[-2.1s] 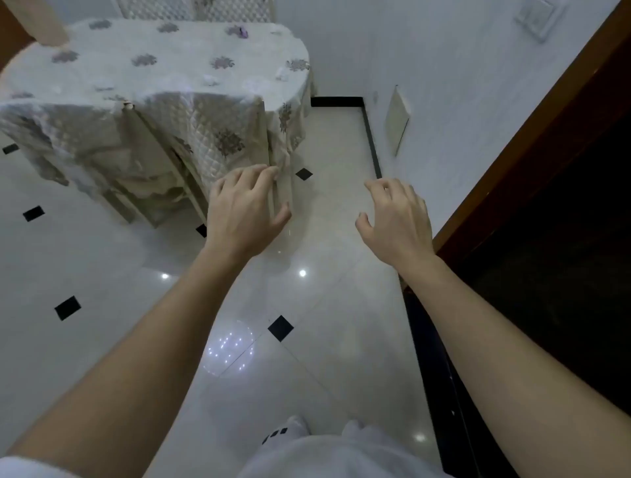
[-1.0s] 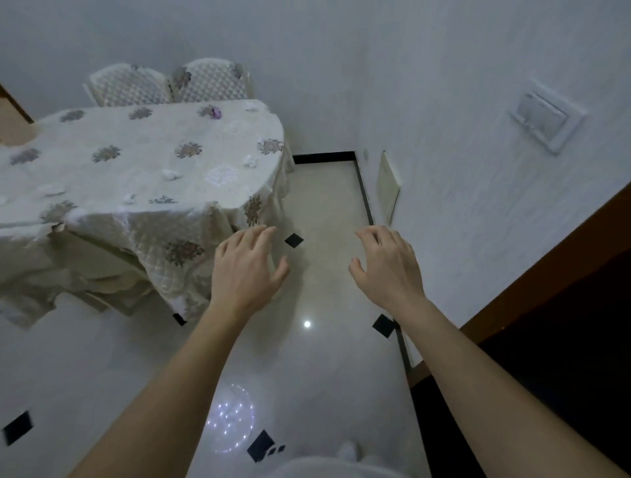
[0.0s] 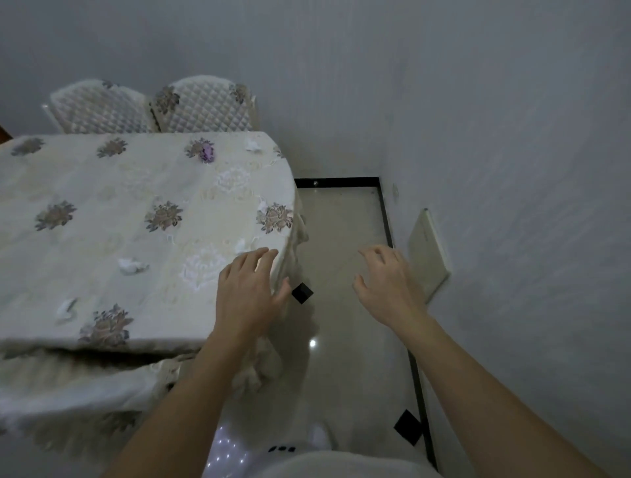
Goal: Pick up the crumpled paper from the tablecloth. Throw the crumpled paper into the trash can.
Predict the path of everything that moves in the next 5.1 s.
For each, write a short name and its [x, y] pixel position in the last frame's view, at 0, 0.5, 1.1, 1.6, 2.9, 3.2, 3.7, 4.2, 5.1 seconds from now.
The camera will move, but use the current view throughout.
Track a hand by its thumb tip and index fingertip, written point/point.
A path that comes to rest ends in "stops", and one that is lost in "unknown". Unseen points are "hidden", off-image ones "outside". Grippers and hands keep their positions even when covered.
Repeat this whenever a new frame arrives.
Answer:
crumpled white paper ball: [242, 246] [242, 246] [242, 246] [242, 246] [239, 243] [220, 222] [186, 177] [162, 233] outside
crumpled white paper scrap: [262, 207] [262, 207] [262, 207] [262, 207] [264, 215] [257, 196] [223, 152] [184, 197] [163, 391]
left hand: [283, 281]/[271, 256] [289, 206]/[277, 195] [270, 173]/[253, 166] [245, 234]/[228, 235] [243, 243]/[237, 245] [223, 218]/[217, 222] [193, 175]/[189, 181] [169, 227]/[175, 237] [205, 467]/[221, 470]
right hand: [360, 276]/[364, 254] [348, 199]/[350, 188] [314, 162]/[308, 156] [281, 193]/[272, 187] [261, 211]/[264, 210] [250, 192]/[252, 194] [221, 146]/[225, 150] [182, 191]/[188, 195] [160, 389]/[182, 374]

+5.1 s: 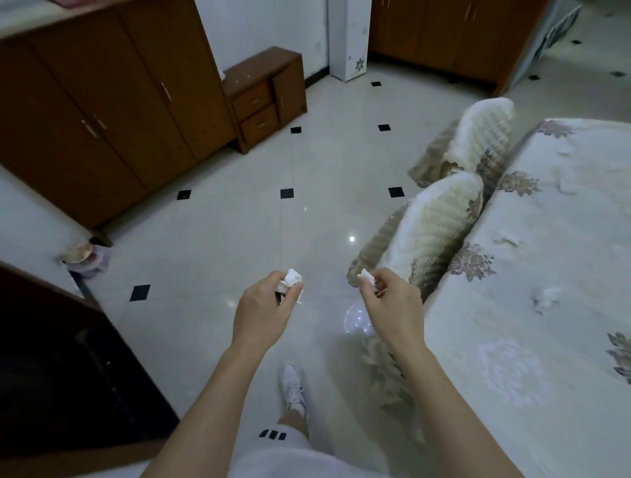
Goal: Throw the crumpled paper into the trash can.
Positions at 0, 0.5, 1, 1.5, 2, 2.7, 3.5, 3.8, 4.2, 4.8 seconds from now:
crumpled white paper ball: [291, 280] [244, 181] [266, 138] [331, 81] [371, 61] [424, 22] [538, 4] [570, 8] outside outside
crumpled white paper scrap: [367, 278] [305, 189] [323, 157] [379, 108] [415, 90] [460, 54] [565, 40] [589, 50] outside outside
left hand: [298, 284]/[290, 293] [246, 181]/[241, 189] [269, 138]/[264, 143] [335, 79]/[330, 84] [375, 57]/[371, 63] [427, 16]/[422, 22] outside/[536, 3] [575, 3]/[567, 7] outside outside
right hand: [365, 275]/[370, 294] [297, 177]/[300, 190] [316, 142]/[318, 155] [376, 92]/[377, 103] [412, 73]/[412, 80] [458, 35]/[455, 41] [568, 19]/[562, 25] [593, 27]/[587, 34] outside outside

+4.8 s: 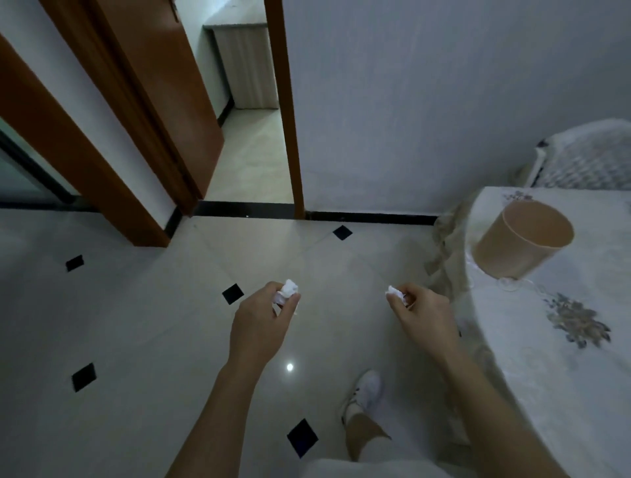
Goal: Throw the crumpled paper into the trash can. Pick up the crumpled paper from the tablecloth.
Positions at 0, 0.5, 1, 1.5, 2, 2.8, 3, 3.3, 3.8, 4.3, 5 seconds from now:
crumpled white paper ball: [287, 291] [394, 184] [512, 180] [544, 187] [524, 208] hidden hidden hidden hidden hidden hidden
crumpled white paper scrap: [395, 294] [470, 189] [589, 211] [585, 203] hidden hidden hidden hidden hidden hidden hidden
left hand: [296, 294]/[288, 304] [402, 185]/[395, 191] [516, 184]/[509, 184] [548, 193]/[540, 188] [553, 194]/[562, 177] outside outside outside outside outside unknown
right hand: [390, 291]/[401, 311] [467, 185]/[469, 201] [588, 206]/[578, 220] [586, 199]/[584, 208] [575, 209]/[593, 209] outside outside [590, 459]/outside outside unknown

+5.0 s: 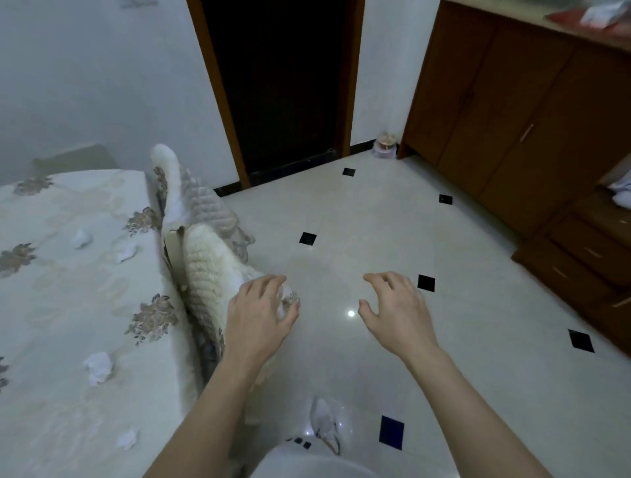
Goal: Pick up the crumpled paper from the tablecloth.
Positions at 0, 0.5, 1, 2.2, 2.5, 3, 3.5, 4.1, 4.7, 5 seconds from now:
small crumpled white paper: [127, 439] [127, 439] [127, 439] [127, 439] [127, 439] [122, 441] [96, 439] outside [47, 415] [160, 460]
large crumpled white paper: [98, 368] [98, 368] [98, 368] [98, 368] [98, 368] [101, 375] [76, 359] outside [17, 345] [70, 401]
left hand: [294, 302]/[281, 284] [275, 214]/[263, 206] [228, 194]/[211, 193] [124, 427]/[105, 448] [120, 432]/[100, 460] [125, 435]/[121, 442] [89, 436]/[102, 437] outside [39, 404]/[58, 399] [152, 453]/[166, 441]
right hand: [365, 305]/[369, 285] [324, 217]/[324, 205] [272, 179]/[263, 170] [121, 321]/[91, 330] [110, 346]/[73, 361] [109, 361]/[99, 363] [90, 353]/[103, 341] [7, 315]/[39, 297] [42, 333]/[67, 314] [90, 385]/[111, 353]

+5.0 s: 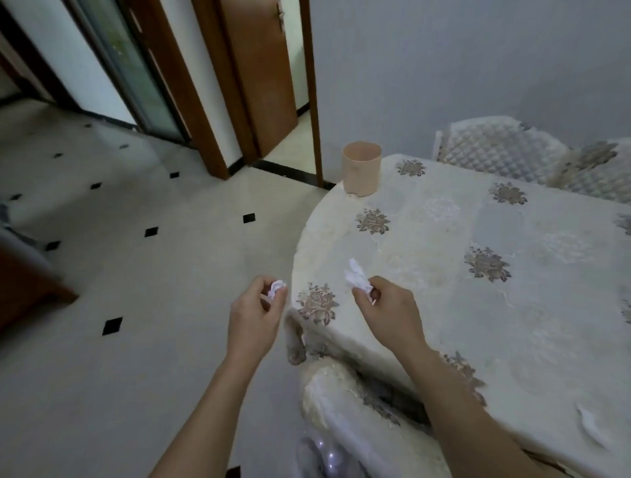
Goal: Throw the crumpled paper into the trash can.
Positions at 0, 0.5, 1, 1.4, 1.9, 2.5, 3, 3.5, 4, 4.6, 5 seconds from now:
small crumpled white paper: [276, 289] [184, 301] [134, 225] [154, 192] [214, 139] [273, 105] [326, 88] [355, 107] hidden hidden hidden
large crumpled white paper: [358, 276] [265, 272] [215, 216] [224, 193] [266, 145] [311, 122] [349, 110] [370, 134] [372, 148] [353, 159] [353, 159]
left hand: [282, 288]/[280, 296] [189, 298]/[188, 305] [138, 222]/[138, 227] [157, 189]/[156, 195] [217, 137]/[216, 141] [276, 103]/[274, 107] [327, 88]/[323, 90] [355, 108]/[351, 108] [362, 130]/[370, 127] [361, 116]/[375, 114] [355, 127]/[374, 127]
right hand: [360, 288]/[375, 309] [263, 277]/[279, 293] [209, 220]/[215, 226] [215, 194]/[221, 200] [258, 143]/[262, 150] [302, 116]/[303, 122] [338, 101]/[337, 106] [356, 122]/[359, 125] [359, 132]/[369, 141] [361, 123]/[376, 127] [345, 144]/[358, 144]

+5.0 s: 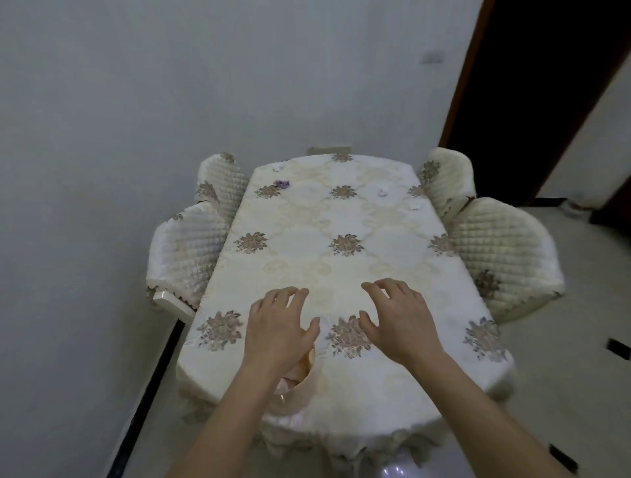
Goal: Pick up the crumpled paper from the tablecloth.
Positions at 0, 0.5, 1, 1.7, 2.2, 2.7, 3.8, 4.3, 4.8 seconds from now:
left hand: [315, 320]/[304, 296] [453, 368]/[446, 336] [585, 406]/[572, 370] outside outside outside [557, 142]/[540, 141] [484, 125]/[471, 124] [437, 132]/[426, 133]
right hand: [366, 318]/[369, 294] [555, 426]/[575, 401] outside outside outside outside [569, 146]/[561, 143] [496, 127]/[490, 123] [443, 130]/[435, 128]

